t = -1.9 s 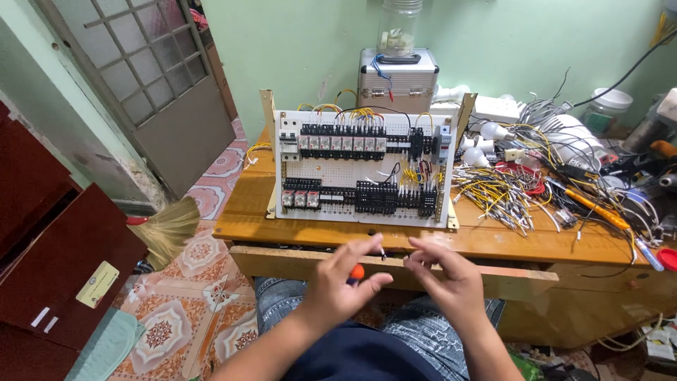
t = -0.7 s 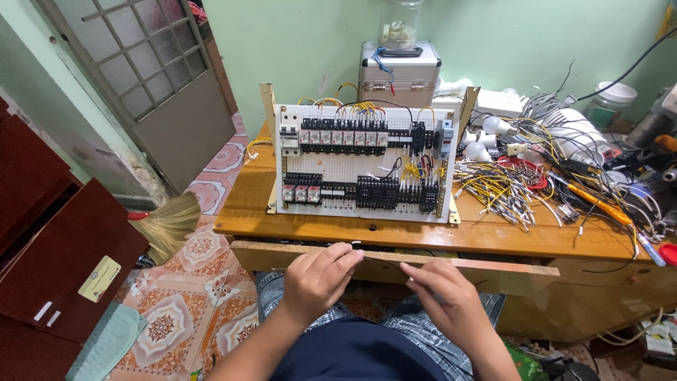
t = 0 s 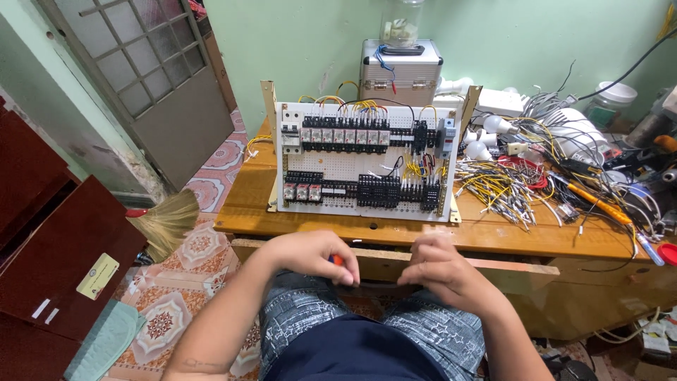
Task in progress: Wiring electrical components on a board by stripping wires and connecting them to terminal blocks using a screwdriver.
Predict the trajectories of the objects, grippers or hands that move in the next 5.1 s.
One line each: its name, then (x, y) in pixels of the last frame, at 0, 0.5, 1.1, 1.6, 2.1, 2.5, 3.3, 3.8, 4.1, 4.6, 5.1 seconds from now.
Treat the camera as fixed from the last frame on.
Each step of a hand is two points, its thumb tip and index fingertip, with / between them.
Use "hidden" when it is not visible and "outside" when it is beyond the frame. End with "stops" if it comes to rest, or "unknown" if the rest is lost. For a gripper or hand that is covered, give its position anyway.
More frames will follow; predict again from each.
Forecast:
orange and blue screwdriver: (335, 260) (346, 278) (305, 269) (316, 316) (319, 285) (324, 286) (334, 254) (377, 201) (379, 191) (394, 192) (409, 194)
short black wire with white ends: (378, 285) (379, 297) (391, 289) (374, 353) (371, 301) (375, 297) (515, 181) hidden hidden hidden hidden
left hand: (351, 283)/(356, 284) (358, 293)/(365, 297) (359, 288)/(369, 291) (335, 344)/(342, 342) (335, 294)/(333, 294) (337, 284)/(341, 283) (336, 251)/(334, 216) (388, 212)/(380, 203) (388, 199)/(380, 189) (412, 210)/(417, 198) (413, 199)/(411, 195)
right hand: (413, 280)/(398, 282) (405, 301)/(389, 298) (422, 291)/(409, 287) (412, 358)/(403, 357) (411, 308)/(402, 301) (412, 302)/(407, 300) (517, 177)/(519, 177) (406, 182)/(404, 178) (401, 175)/(399, 170) (396, 169)/(398, 167) (396, 170)/(399, 167)

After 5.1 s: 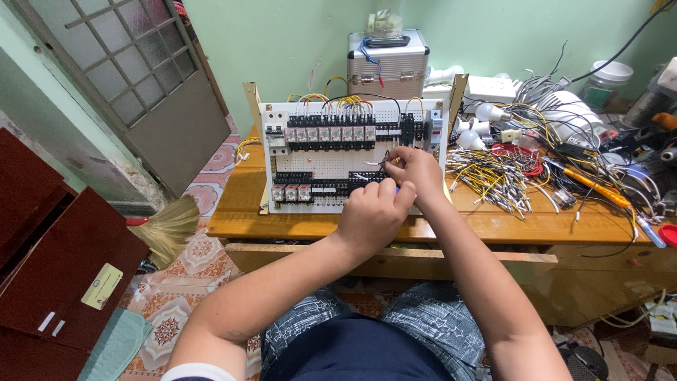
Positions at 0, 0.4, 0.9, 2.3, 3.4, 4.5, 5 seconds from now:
orange and blue screwdriver: (397, 190) (389, 191) (388, 190) (333, 292) (327, 304) (301, 320) (297, 318)
short black wire with white ends: (382, 167) (383, 166) (382, 164) (372, 276) (370, 295) (359, 307) (352, 303)
left hand: (401, 195)/(399, 191) (411, 206)/(399, 183) (406, 207)/(401, 180) (355, 278)/(356, 266) (349, 307)/(358, 303) (336, 314)/(345, 319) (332, 309)/(341, 311)
right hand: (387, 165)/(390, 162) (387, 165)/(390, 162) (389, 162)/(387, 159) (391, 278)/(394, 277) (400, 279)/(386, 276) (391, 288)/(382, 285) (375, 290)/(371, 288)

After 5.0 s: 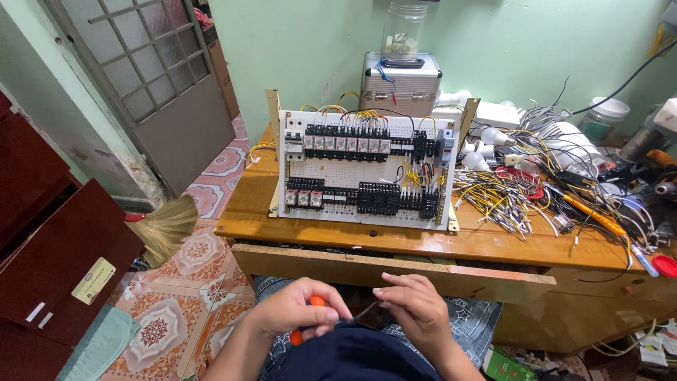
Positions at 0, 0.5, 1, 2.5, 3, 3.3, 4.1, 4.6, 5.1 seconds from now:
orange and blue screwdriver: (304, 324) (317, 330) (306, 300) (314, 308) (298, 290) (309, 287) (328, 272) (341, 243) (378, 204)
short black wire with white ends: (366, 310) (380, 305) (361, 293) (370, 288) (447, 248) (495, 195) hidden hidden hidden
left hand: (339, 317)/(347, 319) (352, 329)/(366, 327) (332, 282)/(337, 284) (346, 294)/(347, 285) (325, 271)/(328, 256) (323, 274)/(329, 250) (335, 263)/(335, 246) (335, 237)/(333, 226) (380, 214)/(379, 197)
right hand: (383, 301)/(379, 298) (401, 288)/(396, 286) (388, 306)/(388, 305) (400, 281)/(397, 281) (467, 248)/(465, 246) (510, 195)/(507, 193) (470, 179)/(471, 172) (397, 191)/(396, 182) (397, 182)/(400, 179)

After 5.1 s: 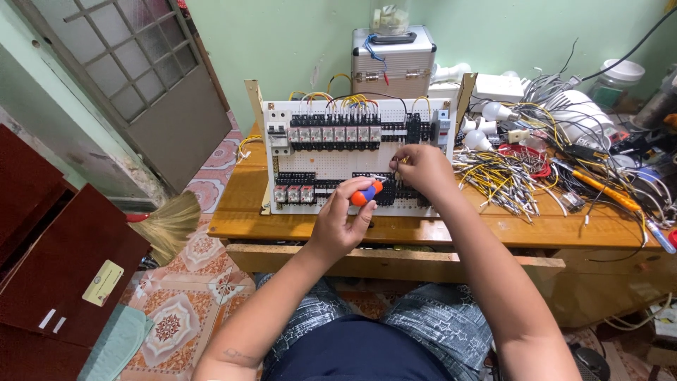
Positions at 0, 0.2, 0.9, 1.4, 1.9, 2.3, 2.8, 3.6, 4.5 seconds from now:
orange and blue screwdriver: (368, 193) (375, 193) (406, 199) hidden hidden hidden (402, 190) hidden hidden
short black wire with white ends: (392, 165) (393, 165) (392, 164) (393, 164) (392, 162) (392, 162) (391, 160) (388, 160) (396, 290)
left hand: (371, 203)/(369, 184) (379, 204)/(377, 186) (412, 209)/(427, 188) (417, 204)/(416, 198) (414, 203)/(414, 203) (421, 214)/(427, 186) (418, 210)/(419, 181) (365, 230)/(386, 205) (360, 284)/(375, 279)
right hand: (391, 166)/(395, 162) (395, 160)/(395, 157) (397, 171)/(393, 165) (397, 169)/(397, 167) (395, 169)/(397, 166) (396, 168)/(394, 169) (396, 169)/(395, 166) (396, 168)/(397, 163) (417, 289)/(422, 286)

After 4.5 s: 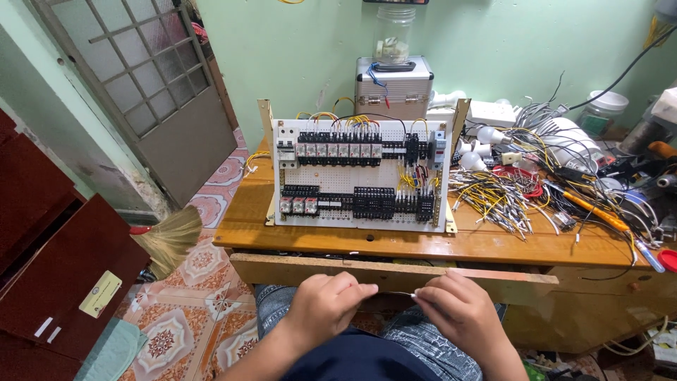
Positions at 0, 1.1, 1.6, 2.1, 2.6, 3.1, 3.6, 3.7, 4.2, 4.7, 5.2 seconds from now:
orange and blue screwdriver: hidden (329, 298) (332, 324) (320, 307) (324, 312) (321, 313) (324, 306) (321, 296) (288, 292) (277, 290) (282, 294)
short black wire with white ends: (395, 293) (383, 298) (393, 307) (382, 309) (385, 308) (384, 311) (386, 310) (385, 310) (508, 198) (515, 201) hidden
left hand: (360, 293)/(374, 288) (352, 294)/(359, 285) (356, 321)/(363, 323) (347, 307)/(345, 307) (351, 314)/(350, 315) (348, 316)/(347, 317) (350, 309)/(350, 308) (347, 298)/(348, 292) (306, 269)/(307, 258) (282, 269)/(284, 250) (275, 261)/(279, 250)
right hand: (414, 299)/(420, 296) (411, 310)/(419, 305) (420, 295)/(426, 298) (413, 317)/(420, 311) (421, 306)/(426, 304) (419, 314)/(424, 308) (423, 314)/(427, 310) (423, 313)/(427, 307) (519, 197)/(521, 196) (530, 201)/(527, 206) (522, 199)/(524, 196)

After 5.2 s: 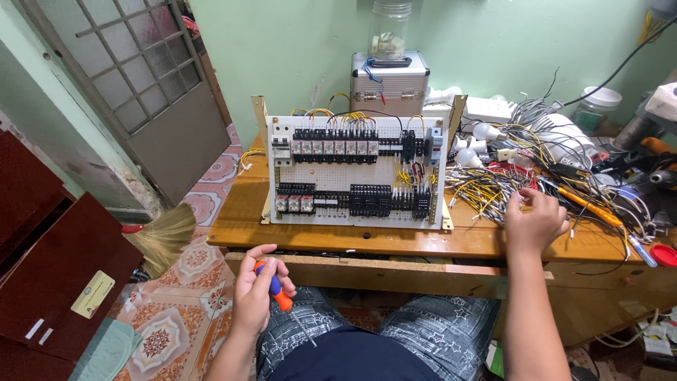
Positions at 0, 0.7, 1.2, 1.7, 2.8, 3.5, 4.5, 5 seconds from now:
orange and blue screwdriver: (279, 294) (282, 284) (297, 280) (309, 272) (389, 206) (401, 213) hidden hidden
left hand: (272, 261)/(276, 249) (271, 265)/(269, 249) (296, 268)/(295, 252) (308, 262)/(298, 242) (393, 220)/(394, 214) (412, 237)/(426, 221) (412, 221)/(411, 225) (419, 229)/(413, 222)
right hand: (519, 196)/(521, 193) (417, 210)/(433, 183) (410, 215)/(430, 188) (411, 215)/(431, 189) (411, 216)/(433, 189) (410, 216)/(432, 189) (414, 216)/(431, 193) (419, 215)/(432, 193)

